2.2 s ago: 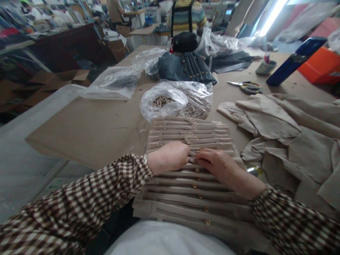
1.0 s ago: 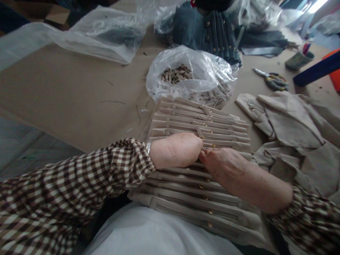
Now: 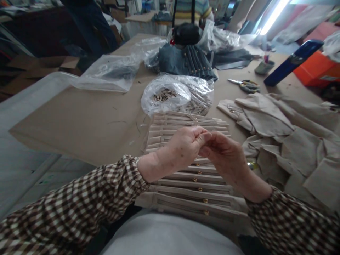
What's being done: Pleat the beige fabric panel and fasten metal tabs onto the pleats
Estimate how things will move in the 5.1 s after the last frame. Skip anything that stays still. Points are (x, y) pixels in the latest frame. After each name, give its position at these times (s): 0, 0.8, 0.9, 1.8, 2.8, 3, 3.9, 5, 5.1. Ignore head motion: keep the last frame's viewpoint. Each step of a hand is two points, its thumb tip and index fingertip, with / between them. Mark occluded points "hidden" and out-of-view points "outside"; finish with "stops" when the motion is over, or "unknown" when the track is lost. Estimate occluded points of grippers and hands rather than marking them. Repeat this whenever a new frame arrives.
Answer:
left hand: (211, 135)/(209, 146) (199, 163)/(191, 166) (198, 162)/(190, 165) (190, 159)/(185, 162) (211, 143)/(207, 157) (213, 162)/(203, 169) (197, 170)/(190, 173) (206, 143)/(205, 159) (206, 145)/(203, 163)
right hand: (197, 147)/(197, 141) (206, 163)/(200, 166) (205, 163)/(199, 165) (203, 162)/(204, 167) (207, 157)/(211, 156) (210, 160)/(215, 159) (205, 170)/(202, 172) (192, 172)/(186, 171) (198, 167)/(192, 166)

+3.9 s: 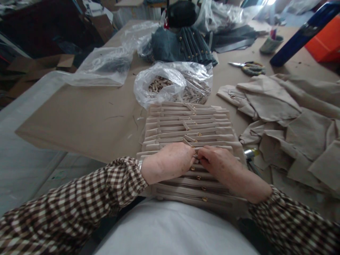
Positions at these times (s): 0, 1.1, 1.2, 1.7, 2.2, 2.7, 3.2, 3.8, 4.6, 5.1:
left hand: (195, 159)/(188, 163) (201, 131)/(203, 147) (201, 133)/(200, 152) (203, 161)/(193, 165) (190, 164)/(184, 169) (188, 166)/(185, 170) (201, 141)/(200, 148) (196, 131)/(198, 150) (196, 172)/(190, 178) (195, 173)/(190, 178)
right hand: (204, 159)/(201, 161) (188, 161)/(182, 160) (194, 155)/(187, 155) (198, 159)/(198, 159) (200, 168)/(196, 171) (199, 168)/(196, 170) (196, 157)/(190, 160) (213, 154)/(217, 155) (208, 176)/(203, 180) (207, 175)/(202, 179)

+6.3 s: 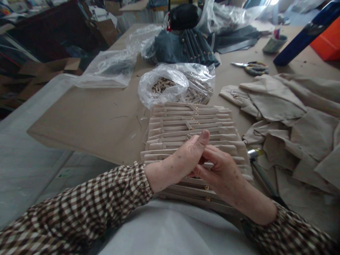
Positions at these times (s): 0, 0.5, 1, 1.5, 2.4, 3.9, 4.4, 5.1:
beige pull tab with metal ring: hidden hidden hidden hidden hidden (199, 164) (204, 167) (212, 196)
left hand: (209, 131)/(212, 147) (224, 165)/(205, 178) (210, 183)/(202, 190) (202, 182)/(194, 185) (197, 184)/(193, 190) (201, 138)/(202, 142) (199, 143)/(198, 148) (210, 199)/(208, 206)
right hand: (193, 161)/(191, 164) (217, 175)/(217, 181) (216, 186)/(218, 194) (214, 187)/(211, 191) (210, 185)/(206, 188) (201, 170)/(204, 161) (212, 174)/(208, 168) (217, 203)/(209, 198)

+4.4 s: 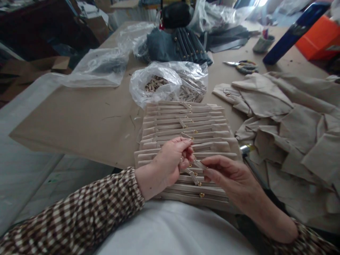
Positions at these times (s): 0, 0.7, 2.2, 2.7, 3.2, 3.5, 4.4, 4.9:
black and yellow mallet: (254, 174) (254, 174) (254, 174) (269, 157) (282, 143) (220, 119) (210, 120) (216, 119)
beige pull tab with metal ring: (198, 164) (206, 192) hidden (194, 193) stops
left hand: (193, 141)/(192, 146) (205, 196)/(203, 203) unknown
right hand: (206, 171)/(202, 165) (211, 200)/(203, 195) unknown

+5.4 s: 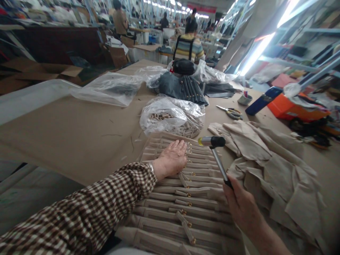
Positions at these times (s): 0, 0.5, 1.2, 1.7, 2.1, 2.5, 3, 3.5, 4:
black and yellow mallet: (220, 164) (210, 171) (217, 177) (223, 171) (211, 176) (212, 175) (230, 178) (220, 190) (227, 203)
left hand: (184, 157)/(185, 146) (180, 156)/(185, 146) (181, 157)/(185, 146) (182, 149)/(185, 139) (192, 162)/(190, 148) (185, 181)/(183, 162) (185, 179)/(183, 162) stops
right hand: (223, 184)/(218, 174) (222, 193)/(216, 185) (226, 196)/(223, 193) (230, 193)/(228, 190) (221, 197)/(218, 195) (223, 196)/(219, 190) (232, 199)/(229, 196) (230, 212)/(228, 211) (236, 233)/(231, 223)

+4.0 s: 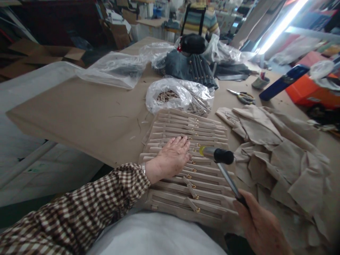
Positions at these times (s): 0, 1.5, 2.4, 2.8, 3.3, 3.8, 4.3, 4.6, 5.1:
pleated beige fabric panel: (188, 161) (188, 161) (187, 159) (189, 148) (189, 144) stops
black and yellow mallet: (229, 179) (222, 169) (228, 172) (227, 178) (218, 171) (219, 164) (219, 161) (213, 168) (225, 180)
left hand: (189, 155)/(189, 143) (188, 163)/(189, 149) (187, 162)/(190, 147) (188, 152)/(191, 138) (197, 161)/(195, 144) (190, 158)/(190, 143) (187, 159)/(190, 143) stops
right hand: (236, 203)/(232, 195) (233, 192)/(229, 189) (235, 194)/(233, 193) (235, 204)/(232, 201) (227, 193)/(222, 190) (231, 185)/(227, 184) (228, 183)/(226, 182) (224, 189)/(224, 192) (233, 207)/(232, 204)

